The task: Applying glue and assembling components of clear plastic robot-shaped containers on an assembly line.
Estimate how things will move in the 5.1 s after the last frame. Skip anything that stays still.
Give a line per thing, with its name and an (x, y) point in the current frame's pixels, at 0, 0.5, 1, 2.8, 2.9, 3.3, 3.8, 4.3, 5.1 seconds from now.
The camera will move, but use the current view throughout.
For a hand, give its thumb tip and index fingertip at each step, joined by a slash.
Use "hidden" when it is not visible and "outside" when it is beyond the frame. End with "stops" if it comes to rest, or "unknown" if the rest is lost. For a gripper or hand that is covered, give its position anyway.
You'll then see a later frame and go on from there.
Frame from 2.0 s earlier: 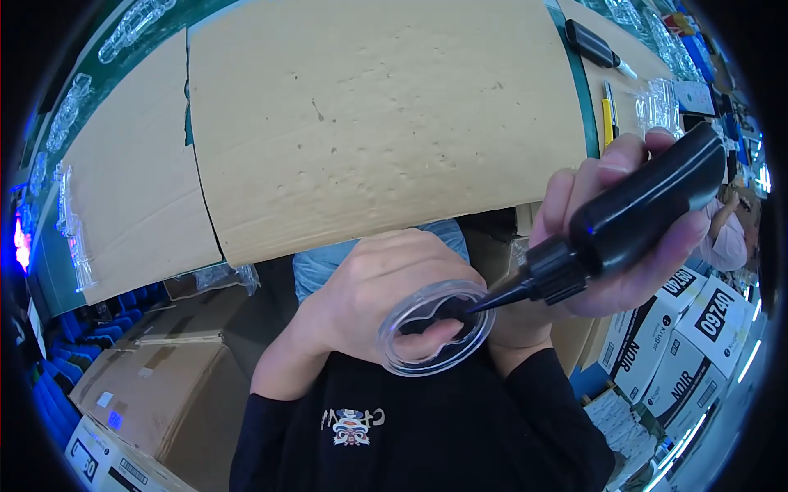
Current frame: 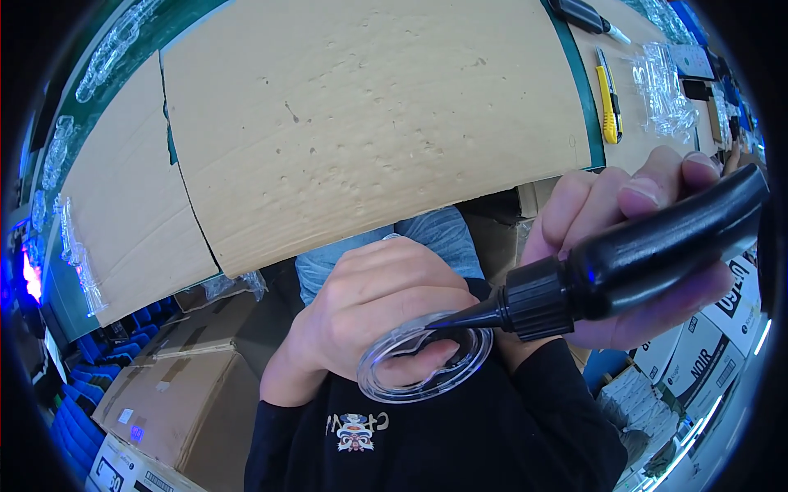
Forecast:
black glue bottle with black nozzle: (634, 264) (641, 275) (640, 279) (646, 319) (650, 309) (662, 271) (648, 258) (642, 271) (647, 283)
clear plastic robot legs piece: (422, 351) (422, 353) (417, 351) (402, 352) (402, 352) (431, 345) (437, 348) (439, 352) (435, 355)
left hand: (457, 337)/(471, 304) (459, 338)/(472, 305) (457, 341)/(468, 307) (453, 346)/(459, 313) (454, 346)/(460, 311) (472, 357)/(477, 299) (476, 355)/(481, 305) stops
right hand: (718, 300)/(714, 156) (721, 317)/(719, 166) (713, 322)/(728, 192) (687, 364)/(720, 247) unknown

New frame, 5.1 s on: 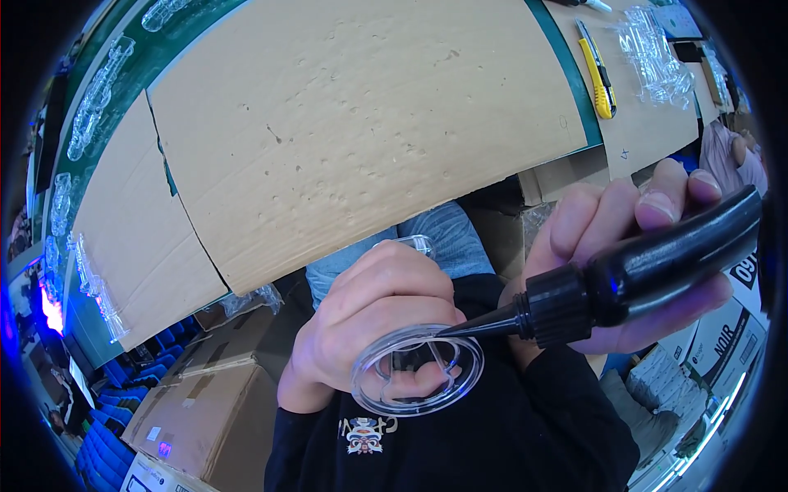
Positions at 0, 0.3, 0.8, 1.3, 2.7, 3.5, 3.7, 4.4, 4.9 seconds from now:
black glue bottle with black nozzle: (638, 273) (641, 281) (644, 288) (643, 298) (646, 329) (657, 261) (652, 259) (637, 274) (638, 290)
clear plastic robot legs piece: (416, 360) (415, 362) (412, 361) (403, 361) (391, 360) (403, 349) (418, 340) (425, 359) (424, 363)
left hand: (462, 363)/(461, 317) (461, 361)/(459, 320) (458, 361)/(456, 324) (452, 364)/(447, 324) (451, 367)/(435, 320) (460, 358)/(440, 297) (469, 355)/(454, 301) (474, 357)/(465, 324) (476, 364)/(466, 328)
right hand: (717, 320)/(710, 166) (717, 324)/(713, 174) (715, 333)/(714, 181) (701, 347)/(716, 208) (688, 384)/(728, 256) (718, 302)/(713, 171) (715, 293)/(701, 160) (711, 322)/(710, 167) (717, 340)/(711, 173)

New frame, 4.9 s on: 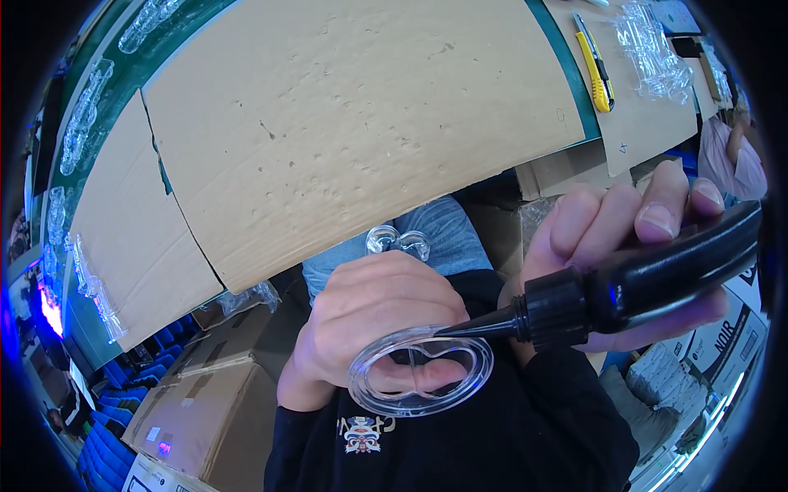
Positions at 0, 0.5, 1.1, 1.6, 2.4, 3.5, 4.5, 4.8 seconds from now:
black glue bottle with black nozzle: (638, 283) (642, 293) (646, 304) (648, 314) (648, 331) (654, 343) (649, 297) (651, 305)
clear plastic robot legs piece: (419, 359) (418, 361) (410, 364) (397, 368) hidden (382, 353) (419, 362) (417, 367)
left hand: (472, 360)/(461, 324) (471, 362)/(461, 328) (467, 364)/(458, 332) (459, 369)/(445, 334) unknown
right hand: (719, 335)/(712, 162) (711, 352)/(721, 190) unknown

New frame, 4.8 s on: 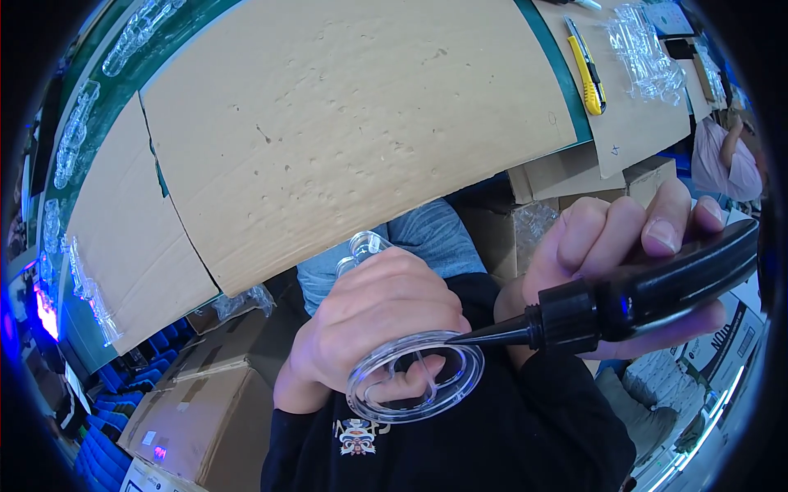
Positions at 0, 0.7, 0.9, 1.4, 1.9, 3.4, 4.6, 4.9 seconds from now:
black glue bottle with black nozzle: (643, 298) (658, 307) (665, 309) (664, 326) (666, 331) (674, 322) (684, 319) (687, 319)
clear plastic robot legs piece: (412, 365) (412, 369) (412, 369) (400, 369) (399, 369) (386, 359) (375, 346) (371, 342)
left hand: (447, 356)/(462, 325) (452, 359)/(462, 331) (453, 362)/(463, 331) (445, 364)/(455, 331) (445, 362)/(455, 331) (436, 356)/(439, 312) (425, 338)/(407, 275) (423, 337)/(400, 267)
right hand: (710, 350)/(718, 194) (700, 365)/(725, 229) (703, 364)/(727, 223) (694, 386)/(729, 251) (691, 387)/(726, 258) (683, 377)/(719, 254) unknown

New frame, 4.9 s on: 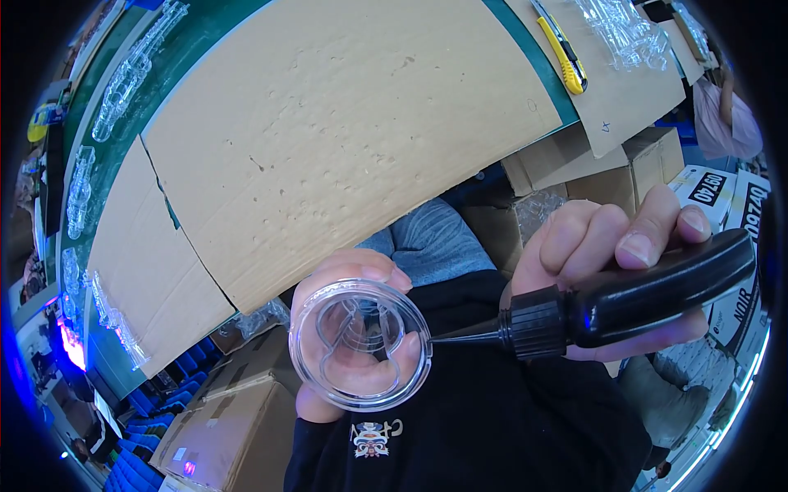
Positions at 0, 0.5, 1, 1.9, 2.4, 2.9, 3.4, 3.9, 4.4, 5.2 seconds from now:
black glue bottle with black nozzle: (625, 304) (621, 307) (624, 297) outside outside stops
clear plastic robot legs piece: (361, 342) (364, 339) (358, 336) (234, 255) (225, 132) (266, 141) (238, 159) (328, 223) (351, 221) (356, 241)
clear plastic robot body with arms: hidden hidden hidden outside outside outside outside (611, 71) (587, 98) (576, 117)
left hand: (414, 336)/(376, 272) (437, 338)/(369, 265) (414, 332)/(370, 267) (297, 258)/(233, 200) (267, 141)/(228, 97) (302, 148)/(251, 104) (287, 172)/(222, 131) (373, 225)/(274, 175) (371, 218)/(310, 165) (366, 221)/(316, 165)
right hand: (687, 359)/(704, 211) (690, 320)/(693, 181) (672, 202)/(639, 113) outside (578, 47)/(561, 34) outside unknown

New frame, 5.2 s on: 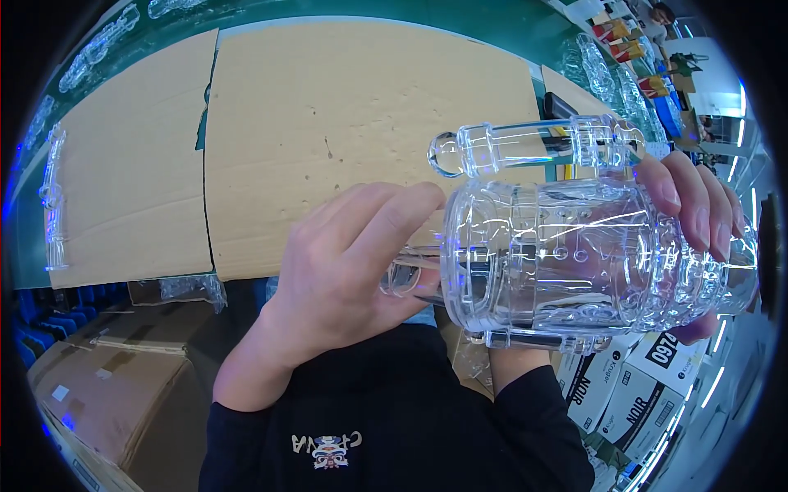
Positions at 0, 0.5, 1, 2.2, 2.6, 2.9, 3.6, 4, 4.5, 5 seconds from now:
clear plastic robot legs piece: (425, 271) (431, 280) (445, 288) (382, 384) (419, 377) (389, 349) (391, 342) (380, 239) outside outside
clear plastic robot body with arms: (579, 252) (587, 257) (599, 265) (369, 117) (415, 116) (417, 117) (435, 119) (497, 49) outside outside
left hand: (428, 258)/(439, 203) (429, 261)/(436, 208) (443, 262)/(444, 211) (279, 359)/(439, 310) (350, 383)/(470, 284) (398, 337)/(422, 243) (412, 322)/(413, 233) (423, 221)/(405, 177) (341, 74)/(338, 50) (343, 76)/(347, 56)
right hand: (693, 358)/(734, 242) (703, 358)/(734, 256) (711, 363)/(743, 263) unknown

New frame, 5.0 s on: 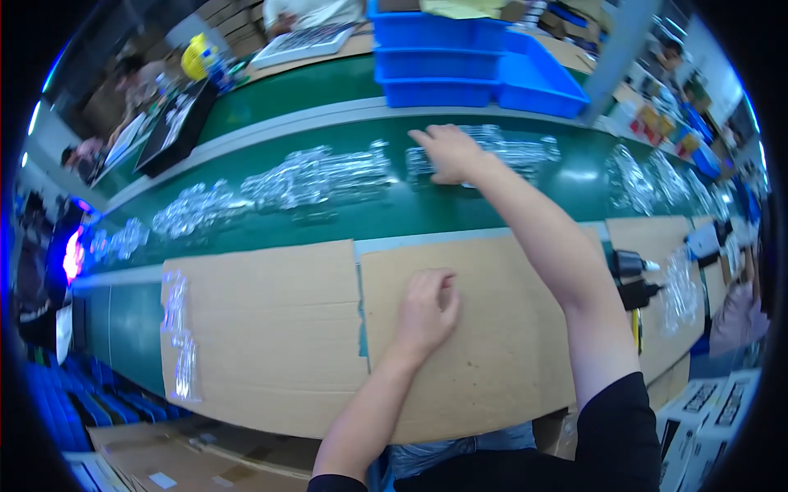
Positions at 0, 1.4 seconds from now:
clear plastic robot body with arms: (456, 156) (482, 161)
clear plastic robot legs piece: (176, 303) (189, 285)
left hand: (452, 295)/(453, 278) (192, 293)/(156, 263)
right hand: (444, 168)/(418, 135) (640, 319)/(628, 302)

